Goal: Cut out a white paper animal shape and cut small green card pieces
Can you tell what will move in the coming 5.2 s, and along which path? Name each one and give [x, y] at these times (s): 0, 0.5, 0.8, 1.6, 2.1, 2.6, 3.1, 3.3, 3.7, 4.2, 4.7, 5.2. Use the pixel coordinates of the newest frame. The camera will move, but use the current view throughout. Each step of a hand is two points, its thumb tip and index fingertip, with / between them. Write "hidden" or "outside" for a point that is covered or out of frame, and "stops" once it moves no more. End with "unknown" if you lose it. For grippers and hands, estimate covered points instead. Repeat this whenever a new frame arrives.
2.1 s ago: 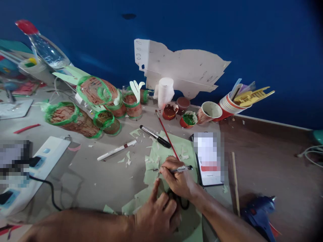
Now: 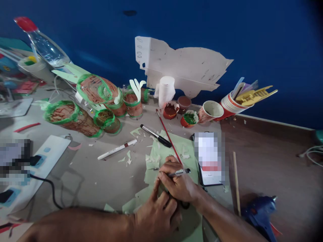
clear pen with black grip: [176, 173] [175, 175] [175, 175] [175, 175] [175, 175] [177, 173] [177, 172] [176, 174] [178, 169] [178, 170] [186, 165] [177, 170]
right hand: [161, 171]/[163, 181] [160, 172]/[163, 181] [160, 172]/[162, 181] [160, 172]/[162, 181] [160, 171]/[162, 181] [161, 171]/[163, 181] [161, 169]/[163, 179] [160, 170]/[162, 179] [162, 167]/[163, 177] [161, 168]/[163, 178] [168, 162]/[166, 173] [163, 167]/[165, 178]

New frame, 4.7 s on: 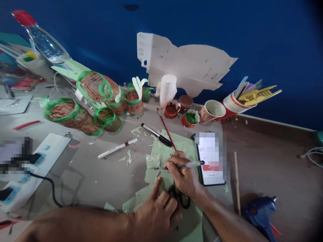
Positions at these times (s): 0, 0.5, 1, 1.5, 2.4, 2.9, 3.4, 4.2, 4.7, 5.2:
clear pen with black grip: [187, 165] [178, 169] [177, 171] stops
right hand: [169, 161]/[167, 172] [163, 166]/[166, 178] [163, 167]/[166, 178] [163, 168]/[165, 178] [162, 169]/[163, 179] stops

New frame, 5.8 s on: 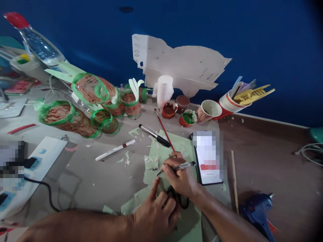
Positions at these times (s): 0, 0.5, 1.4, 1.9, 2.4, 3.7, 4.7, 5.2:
clear pen with black grip: [180, 167] [177, 168] [176, 169] [177, 169] [193, 164] [176, 153] stops
left hand: [178, 216]/[178, 204] [177, 217]/[179, 205] [177, 216]/[179, 204] [176, 215]/[179, 204] [175, 217]/[177, 203] [151, 174]/[152, 169] [149, 170]/[151, 167] [140, 159]/[144, 155]
right hand: [165, 163]/[166, 175] [163, 165]/[166, 175] [163, 165]/[164, 176] [163, 165]/[165, 176] [175, 155]/[170, 165] [170, 153]/[165, 158] stops

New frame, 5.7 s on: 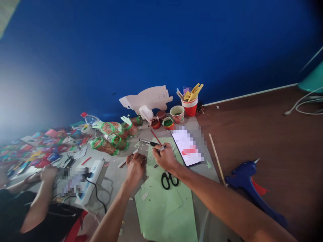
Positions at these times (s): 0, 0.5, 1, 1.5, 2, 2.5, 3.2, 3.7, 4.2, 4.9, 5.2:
clear pen with black grip: [161, 149] [161, 149] [161, 149] [160, 153] [159, 153] [159, 155] [158, 156] [158, 156] [158, 156] [157, 156] [159, 154]
left hand: [143, 160]/[147, 159] [144, 160]/[148, 158] [144, 160]/[147, 159] [146, 163]/[148, 162] [152, 181]/[156, 181] [154, 182]/[158, 181] [148, 181]/[152, 180] [148, 179]/[154, 179] [148, 179]/[152, 180] [147, 177]/[152, 177] [142, 164]/[144, 163]
right hand: [153, 149]/[154, 153] [152, 149]/[153, 153] [153, 149]/[153, 154] [152, 152]/[150, 150] [152, 152]/[150, 152] [153, 152]/[149, 148] [152, 154]/[149, 150] [152, 154]/[149, 150] [152, 154]/[149, 151] [152, 154]/[148, 151] [153, 151]/[149, 147]

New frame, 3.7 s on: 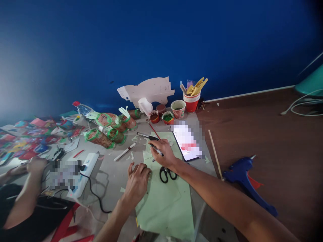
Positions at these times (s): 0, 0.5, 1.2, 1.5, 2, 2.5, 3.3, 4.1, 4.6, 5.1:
clear pen with black grip: [157, 150] [156, 150] [156, 150] [158, 149] [158, 152] [159, 150] [155, 139] [155, 161] [172, 158] [173, 112]
left hand: [146, 173]/[151, 173] [146, 173]/[150, 174] [145, 171]/[149, 171] [140, 158]/[142, 157] [138, 143]/[139, 141] [136, 143]/[138, 140] [136, 144]/[139, 141] stops
right hand: [151, 148]/[147, 144] [151, 148]/[147, 145] [151, 148]/[147, 145] [152, 145]/[147, 141] [155, 145]/[150, 137] [154, 145]/[152, 139] [148, 142]/[145, 137] [154, 158]/[147, 147] [175, 155]/[163, 144] [164, 114]/[167, 119]

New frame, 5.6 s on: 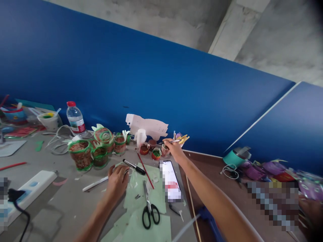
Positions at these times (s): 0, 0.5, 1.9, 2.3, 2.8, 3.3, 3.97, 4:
clear pen with black grip: [173, 141] [173, 155] [181, 204] [179, 206] [152, 184] [154, 198] [142, 209] [142, 209]
left hand: [126, 172]/[130, 169] [125, 171]/[129, 169] [131, 174]/[133, 170] [131, 175]/[134, 172] [138, 182]/[142, 176] [131, 172]/[131, 171] stops
right hand: [165, 141]/[162, 141] [164, 152]/[160, 151] [178, 205]/[170, 196] [180, 214]/[168, 204] [147, 184]/[143, 181] [146, 200]/[146, 180] [136, 218]/[127, 200] [135, 218]/[126, 200]

